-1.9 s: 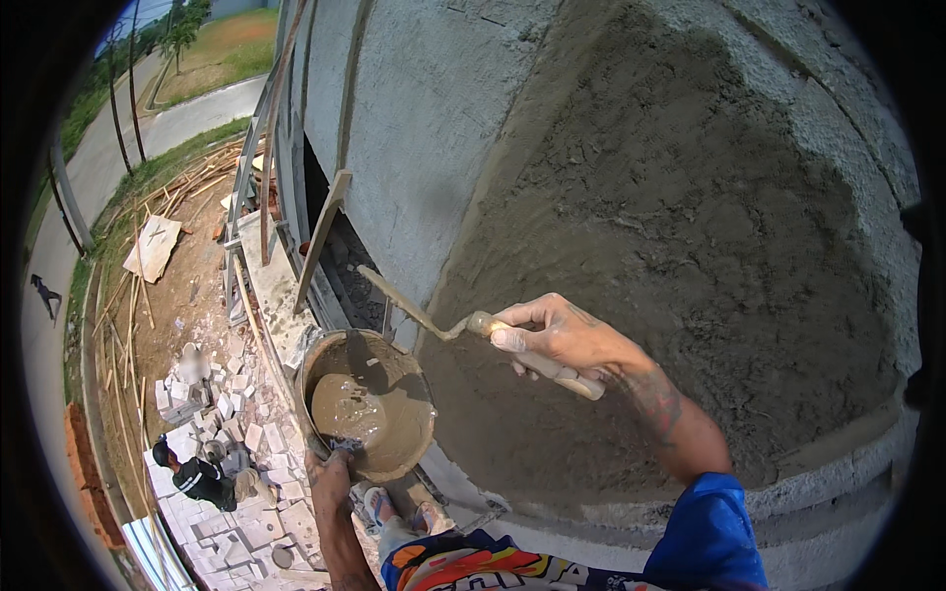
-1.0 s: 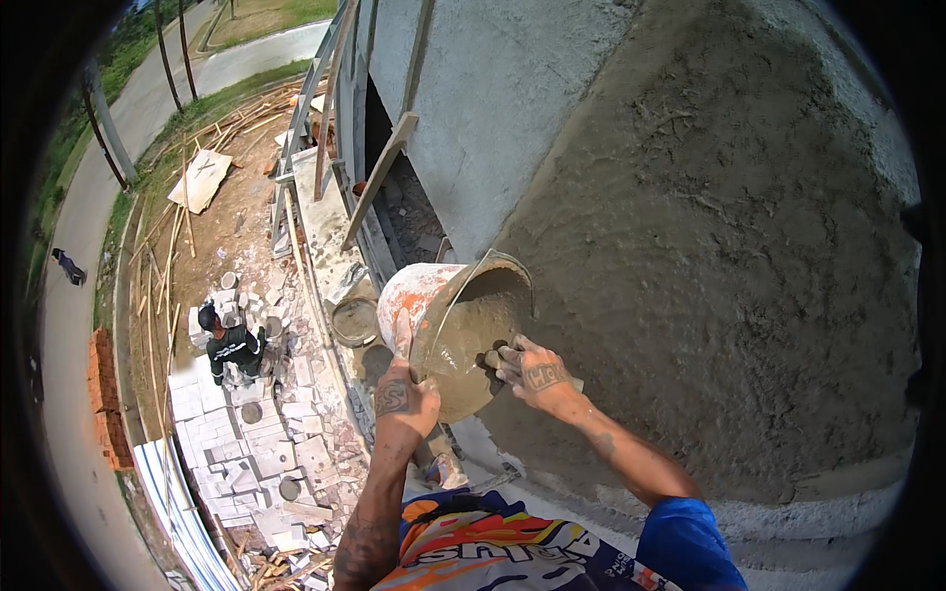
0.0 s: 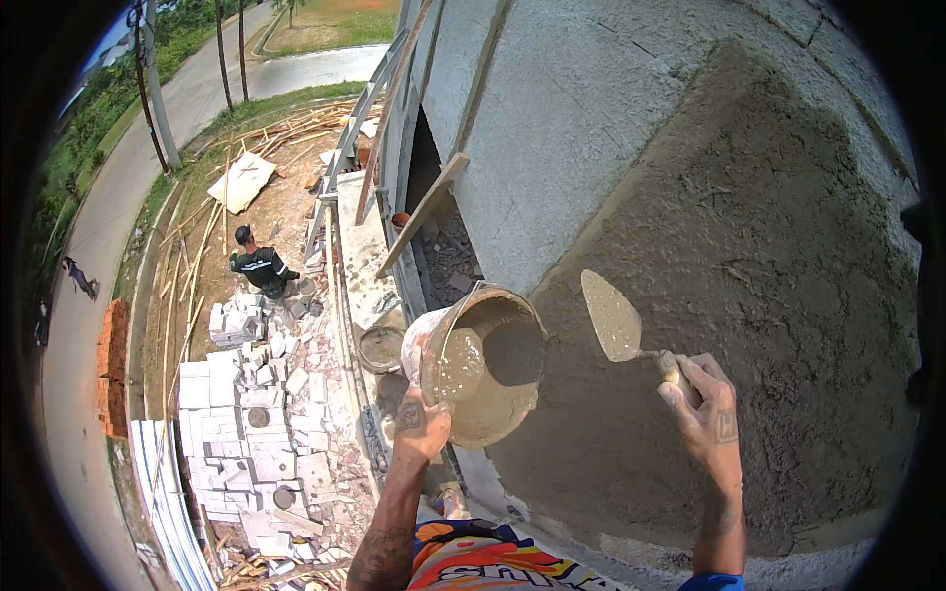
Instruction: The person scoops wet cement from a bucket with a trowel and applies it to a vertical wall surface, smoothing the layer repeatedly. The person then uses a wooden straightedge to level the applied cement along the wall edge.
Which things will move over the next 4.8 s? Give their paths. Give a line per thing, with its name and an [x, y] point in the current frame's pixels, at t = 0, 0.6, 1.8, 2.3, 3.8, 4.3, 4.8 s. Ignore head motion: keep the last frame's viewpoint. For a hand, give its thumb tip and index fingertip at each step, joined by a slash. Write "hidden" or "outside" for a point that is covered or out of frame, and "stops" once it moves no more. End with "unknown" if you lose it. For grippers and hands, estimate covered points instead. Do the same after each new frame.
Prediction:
white and orange cement bucket: [473, 363] [490, 375] [513, 375] [451, 365] [531, 387] [468, 389] [524, 385]
wooden-handled trowel: [655, 356] [501, 407] [544, 399] [538, 363] [532, 417] [708, 346] [676, 408]
left hand: [443, 402]/[432, 397] [442, 415]/[437, 400] [476, 409]/[473, 387] [406, 402]/[398, 387] [471, 415]/[463, 397] [417, 429]/[403, 411] [472, 414]/[463, 390]
right hand: [664, 388]/[676, 361] [512, 425]/[513, 401] [553, 422]/[554, 402] [561, 388]/[559, 365] [534, 439]/[540, 418] [728, 366]/[704, 367] [684, 446]/[698, 417]

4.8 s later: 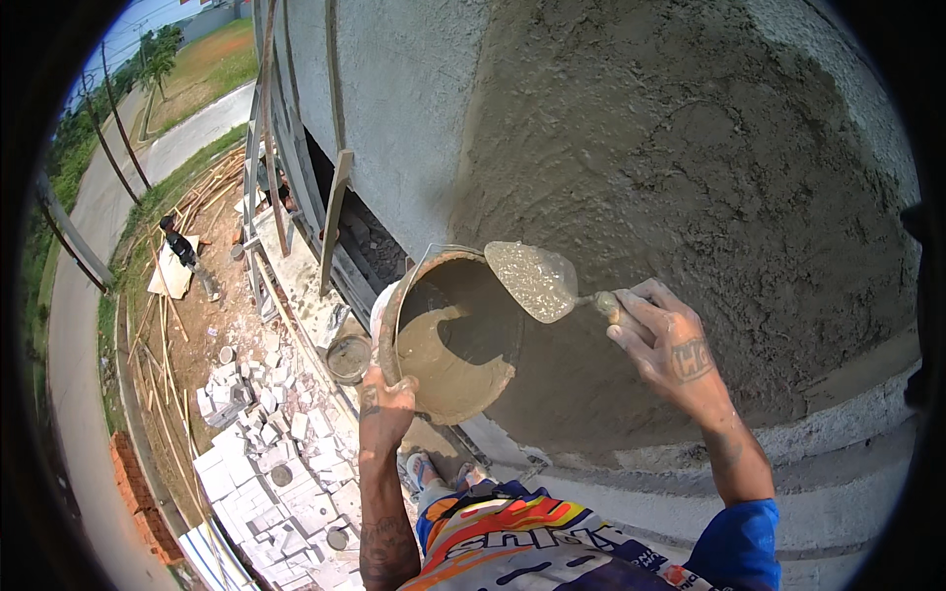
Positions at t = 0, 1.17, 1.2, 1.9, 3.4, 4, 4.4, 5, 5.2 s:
white and orange cement bucket: [446, 335] [406, 389] [405, 387] [440, 372] [480, 359] [446, 396] [420, 388] [462, 360] [464, 352]
wooden-handled trowel: [590, 300] [500, 328] [511, 323] [576, 362] [516, 367] [534, 380] [736, 339] [533, 367] [503, 337]
left hand: [407, 381]/[393, 362] [378, 427]/[372, 417] [379, 427]/[373, 418] [414, 412]/[407, 401] [438, 399]/[430, 377] [405, 437]/[396, 417] [375, 432]/[366, 424] [414, 403]/[405, 382] [417, 394]/[410, 374]
right hand: [616, 336]/[621, 301] [532, 356]/[524, 332] [549, 348]/[537, 328] [585, 385]/[596, 356] [523, 391]/[523, 377] [552, 404]/[551, 372] [752, 357]/[732, 375] [563, 400]/[547, 363] [523, 372]/[509, 341]

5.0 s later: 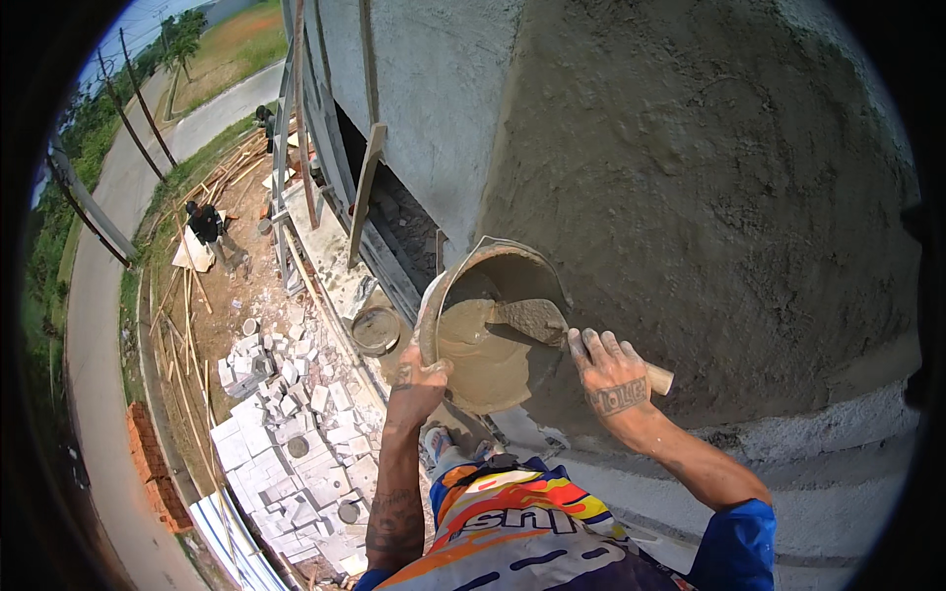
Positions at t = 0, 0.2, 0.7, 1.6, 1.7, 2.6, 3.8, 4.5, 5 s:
white and orange cement bucket: [492, 325] [494, 315] [497, 309] [453, 320] [444, 329] [434, 377] [347, 311] [337, 288] [337, 279]
wooden-handled trowel: [563, 334] [534, 304] [537, 311] [517, 311] [534, 308] [623, 359] [381, 281] [392, 329] [400, 319]
left hand: [441, 365]/[433, 345] [445, 355]/[440, 335] [446, 351]/[441, 324] [426, 380]/[411, 364] [416, 390]/[406, 369] [414, 412]/[412, 410] [342, 333]/[341, 333] [341, 297]/[344, 307] [379, 186]/[361, 175]
right hand: [590, 370]/[577, 331] [553, 340]/[540, 308] [547, 344]/[545, 329] [537, 334]/[542, 311] [561, 337]/[561, 308] [635, 376]/[630, 380] [388, 288]/[388, 289] [397, 335]/[401, 337] [427, 338]/[430, 334]

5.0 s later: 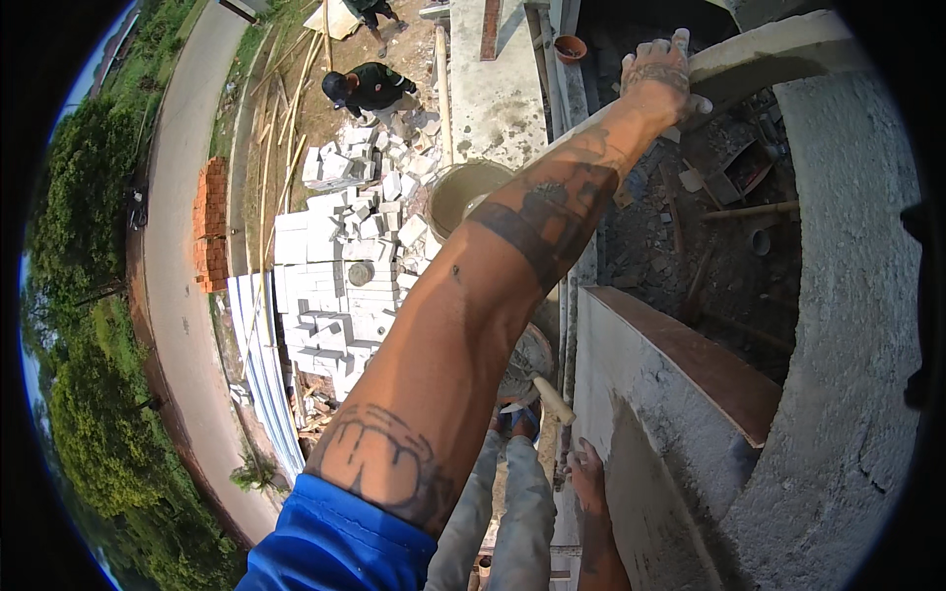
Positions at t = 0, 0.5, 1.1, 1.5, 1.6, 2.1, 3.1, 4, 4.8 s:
long wooden straightedge: [709, 77] outside hidden hidden hidden hidden [593, 489] [609, 459] [609, 471]
left hand: [709, 110]/[670, 37] outside unknown
right hand: [569, 456]/[579, 437] [570, 544]/[575, 531] outside outside outside outside [577, 558]/[578, 549] [592, 520]/[591, 511] [592, 527]/[594, 520]

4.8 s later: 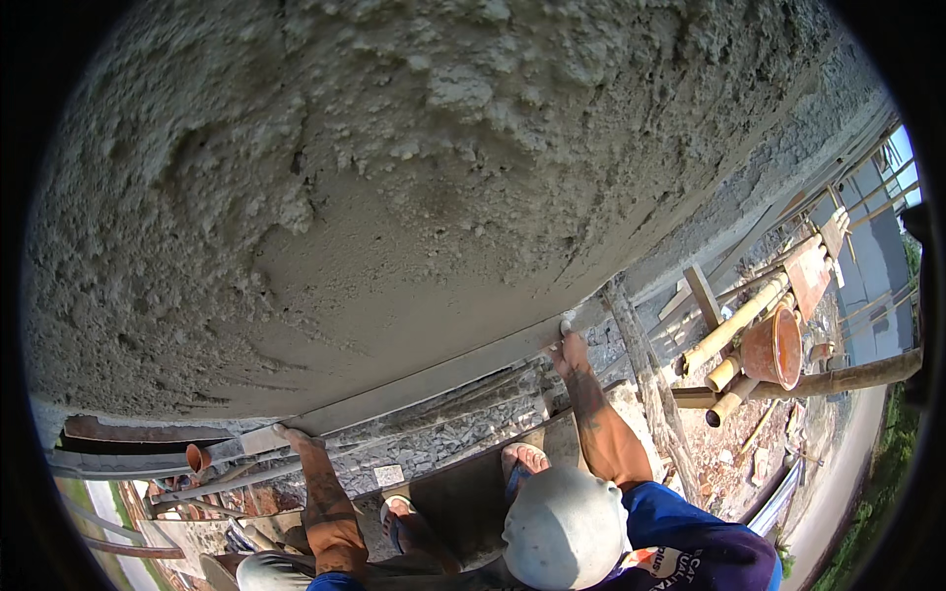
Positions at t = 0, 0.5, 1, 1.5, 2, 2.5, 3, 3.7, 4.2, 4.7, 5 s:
long wooden straightedge: [421, 384] [414, 376] [423, 376] [383, 375] [428, 372] [421, 365] [413, 349] [398, 294] [334, 251] [234, 109] outside
left hand: [272, 420]/[287, 412] [239, 423]/[260, 416] [258, 421]/[282, 422] [183, 426]/[226, 436] unknown
right hand: [565, 320]/[559, 318] [607, 294]/[597, 292] [603, 296]/[593, 294] [681, 236]/[664, 237] [650, 263]/[638, 261] [717, 212]/[700, 213] [759, 176]/[742, 178] [827, 105]/[807, 102] [842, 80]/[828, 85] unknown

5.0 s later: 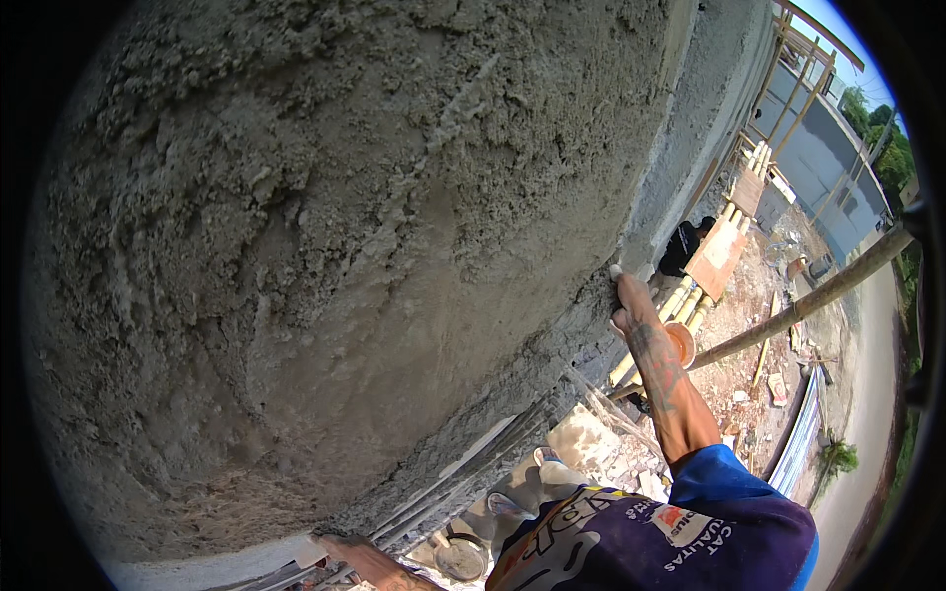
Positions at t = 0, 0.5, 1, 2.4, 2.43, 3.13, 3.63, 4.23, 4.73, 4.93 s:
long wooden straightedge: [480, 421] [487, 409] [498, 410] [418, 550] [420, 552] outside outside outside stops
right hand: [606, 282]/[602, 278] [619, 257]/[613, 268] [629, 244]/[625, 250] [688, 250]/[667, 250] [676, 269]/[656, 270] [487, 484]/[482, 490] [411, 558]/[428, 558] [473, 485]/[489, 483] [465, 504]/[481, 496] [459, 519]/[464, 504]

